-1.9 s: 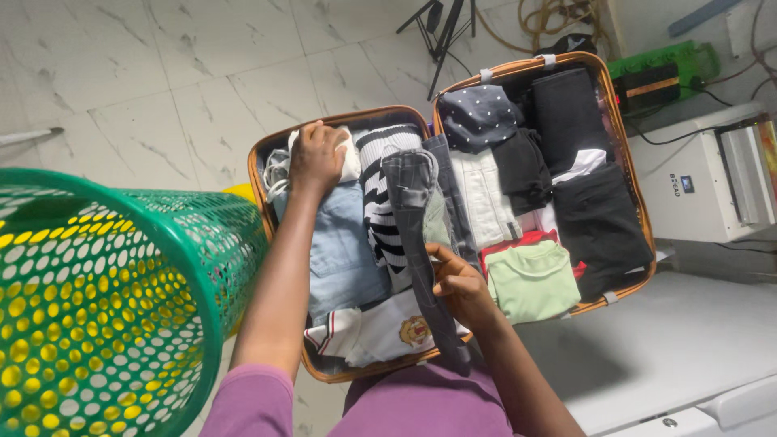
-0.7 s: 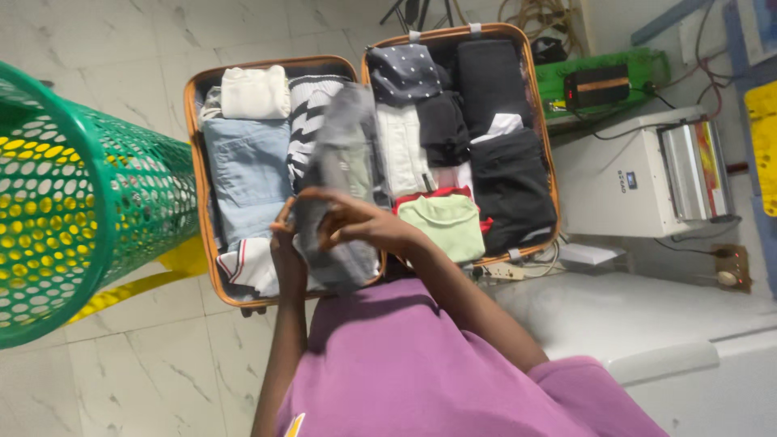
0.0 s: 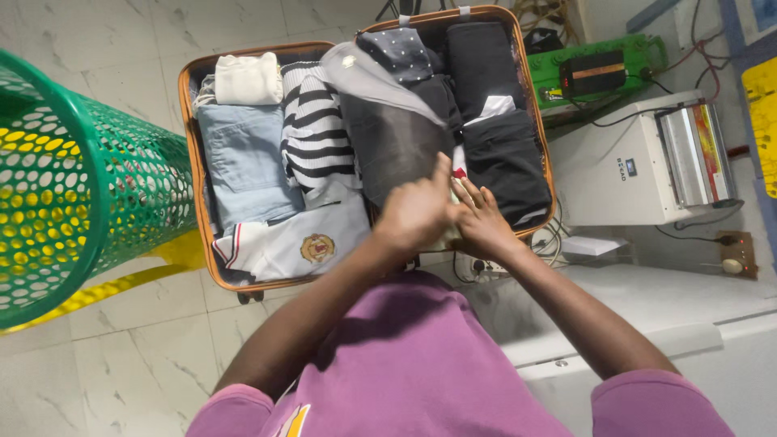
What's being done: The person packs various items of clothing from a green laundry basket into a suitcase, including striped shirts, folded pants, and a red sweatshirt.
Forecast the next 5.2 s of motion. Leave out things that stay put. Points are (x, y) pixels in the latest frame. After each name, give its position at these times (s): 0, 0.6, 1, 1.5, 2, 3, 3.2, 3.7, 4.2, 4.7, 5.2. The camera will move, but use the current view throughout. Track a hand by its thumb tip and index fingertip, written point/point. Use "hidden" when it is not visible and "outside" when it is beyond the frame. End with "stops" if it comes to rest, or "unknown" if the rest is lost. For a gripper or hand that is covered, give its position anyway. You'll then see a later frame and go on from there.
grey mesh suitcase divider flap: (391, 127) (407, 113) (407, 113) (407, 113) (407, 113) (407, 113) (407, 113) (407, 113) (411, 124) (350, 124) (296, 165)
light green folded top: (447, 233) (438, 223) (459, 218) (407, 219) (344, 179) (334, 190) (336, 186) (344, 179) (327, 185) (311, 183) hidden
left hand: (460, 210)/(437, 158) outside/(559, 425) (577, 330)/(585, 355) (361, 200)/(384, 195) (321, 186)/(302, 176) (333, 221)/(338, 165) (334, 217)/(337, 164) (344, 211)/(341, 164) (363, 208)/(361, 176) (351, 197)/(338, 174) (265, 223)/(247, 215)
right hand: (446, 235)/(438, 193) (442, 232)/(429, 175) (464, 228)/(443, 170) (420, 235)/(394, 171) (350, 179)/(329, 148) (356, 194)/(326, 168) (359, 197)/(331, 169) (404, 184)/(428, 150) (457, 175)/(483, 158) (354, 182)/(336, 133) (382, 190)/(383, 157)

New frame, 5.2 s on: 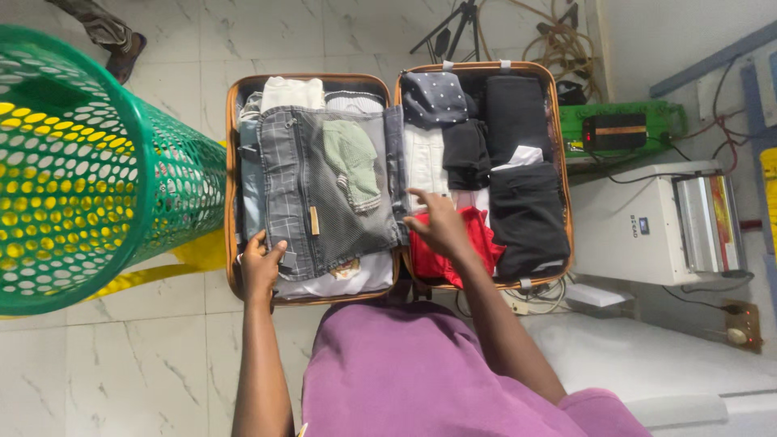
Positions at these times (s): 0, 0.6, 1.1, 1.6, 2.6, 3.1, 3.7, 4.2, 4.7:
grey mesh suitcase divider flap: (328, 188) (349, 192) (349, 192) (349, 192) (349, 192) (334, 185) (343, 186) stops
red garment: (455, 249) (460, 248) (461, 249) (455, 242) (421, 235) (449, 246) (316, 312) (276, 260) (247, 243)
left hand: (286, 239)/(269, 228) (445, 263)/(430, 244) (442, 278)/(432, 260) (435, 273)/(423, 254) (410, 233)/(424, 228) (341, 241)/(318, 230) (323, 254)/(325, 245) (221, 269)/(230, 269) (291, 258)/(256, 242)
right hand: (405, 221)/(410, 190) (468, 239)/(508, 233) (445, 251)/(486, 245) (455, 244)/(470, 231) (453, 250)/(470, 243) (459, 260)/(460, 227) (341, 304)/(305, 291) (293, 252)/(262, 239) (265, 252)/(252, 232)

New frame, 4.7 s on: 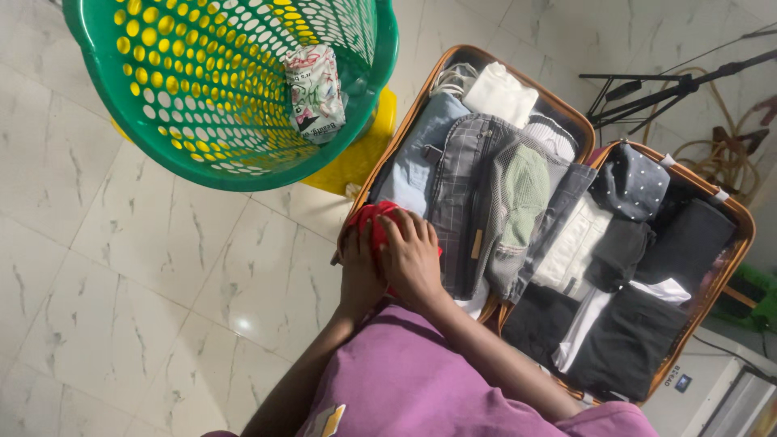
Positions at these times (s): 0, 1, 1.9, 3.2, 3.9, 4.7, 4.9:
red garment: (376, 231) (388, 274) (359, 279) (388, 270) (379, 274) stops
black folded trousers: (628, 344) (628, 344) (628, 344) (628, 344) (622, 368) (626, 382) (638, 402)
left hand: (389, 254)/(371, 220) (367, 277)/(342, 265) (392, 275)/(353, 250) (408, 265)/(363, 230) (505, 390)/(536, 371) (525, 406)/(541, 366) (549, 389)/(551, 335)
right hand: (385, 247)/(384, 219) (349, 285)/(345, 260) (450, 342)/(449, 318) (591, 399)/(647, 414) (616, 371)/(655, 387) (621, 391)/(619, 374) (633, 413)/(645, 393)

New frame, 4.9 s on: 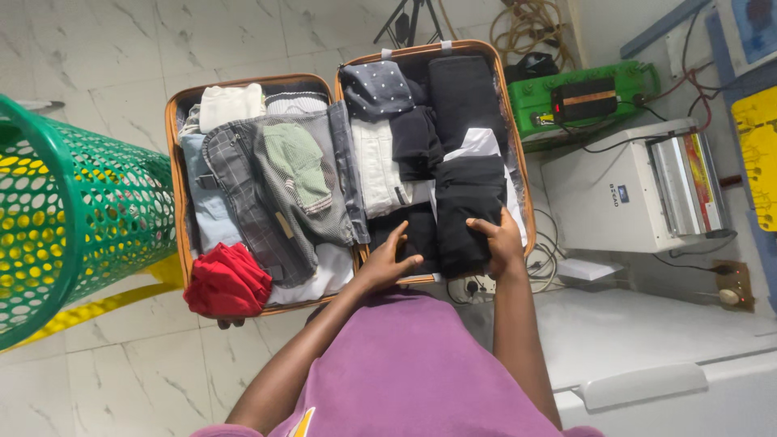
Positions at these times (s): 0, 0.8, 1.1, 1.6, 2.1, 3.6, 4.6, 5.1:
grey mesh suitcase divider flap: (279, 192) (279, 192) (279, 192) (287, 188) (373, 155) (373, 155) (364, 162) (261, 197)
black folded trousers: (470, 212) (350, 248) (278, 267) (203, 301) (257, 271) (183, 208) (187, 224) (187, 224)
left hand: (420, 260)/(403, 221) (342, 253)/(364, 243) (274, 272)/(288, 253) (193, 312)/(206, 285) (257, 272)/(270, 256) (238, 231)/(205, 214) (321, 258)/(293, 233) (243, 278)/(188, 269)
right hand: (470, 223)/(477, 202) (360, 221)/(359, 208) (308, 220)/(311, 205) (336, 193)/(331, 191) (381, 219)/(406, 192) (214, 196)/(210, 152) (392, 181)/(390, 151) (268, 283)/(247, 251)

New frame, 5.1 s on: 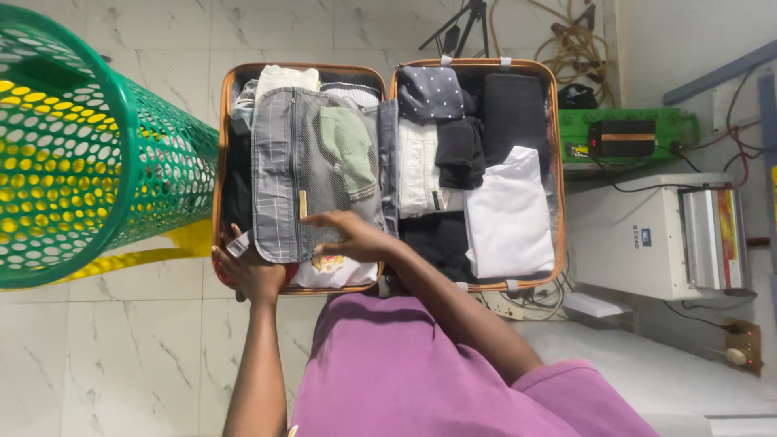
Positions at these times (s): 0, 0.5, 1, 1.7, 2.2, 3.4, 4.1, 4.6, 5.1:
plain white folded shirt: (509, 218) (509, 218) (509, 218) (500, 215) (507, 221) (392, 215) (293, 218) (289, 228) (248, 246)
black garment with lime green band: hidden hidden hidden hidden hidden (531, 229) (528, 226) (408, 169) (306, 186)
left hand: (283, 247)/(235, 226) (301, 246)/(242, 237) (429, 273)/(425, 244) (428, 274)/(423, 253) (427, 275)/(425, 254) (371, 220)/(373, 205) (273, 226)/(277, 218) (266, 237)/(273, 224) (224, 256)/(230, 238)
right hand: (316, 253)/(302, 219) (435, 279)/(451, 238) (434, 264)/(437, 219) (496, 221)/(549, 201) (510, 220)/(524, 199) (480, 216)/(511, 197) (539, 231)/(544, 202) (421, 178)/(428, 123) (292, 215)/(287, 173)

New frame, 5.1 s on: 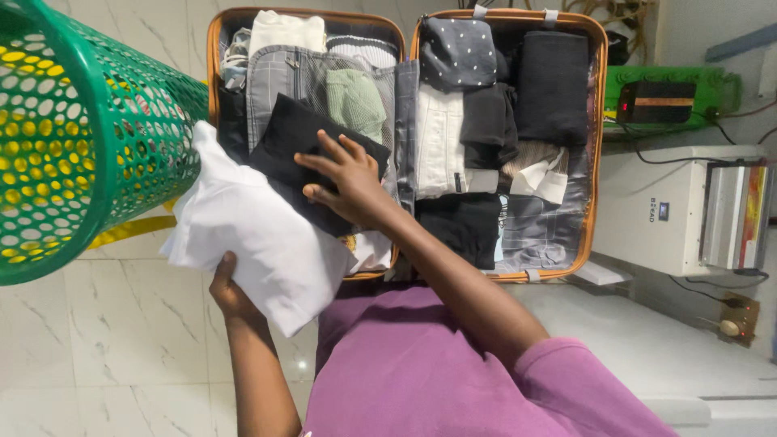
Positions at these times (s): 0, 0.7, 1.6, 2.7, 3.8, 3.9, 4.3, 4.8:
plain white folded shirt: (255, 237) (462, 212) (617, 260) (503, 212) (537, 199) (528, 195) (543, 205) (543, 205)
black garment with lime green band: (316, 164) (326, 142) stops
black T-shirt with light blue print: (460, 228) (460, 228) (496, 224) (503, 266) (500, 218) (499, 216) (510, 221) (490, 211)
left hand: (230, 252)/(233, 226) (427, 181)/(447, 180) (495, 238)/(484, 198) (475, 260)/(492, 247) (483, 218)/(490, 187) (485, 216)/(492, 184) (491, 233)/(490, 211) (475, 254)/(477, 193)
right hand: (304, 202)/(295, 152) (507, 237)/(492, 192) (625, 291)/(627, 259) (547, 202)/(517, 194) (513, 182)/(543, 164) (508, 181)/(539, 160) (496, 245)/(501, 197) (485, 224)/(519, 185)

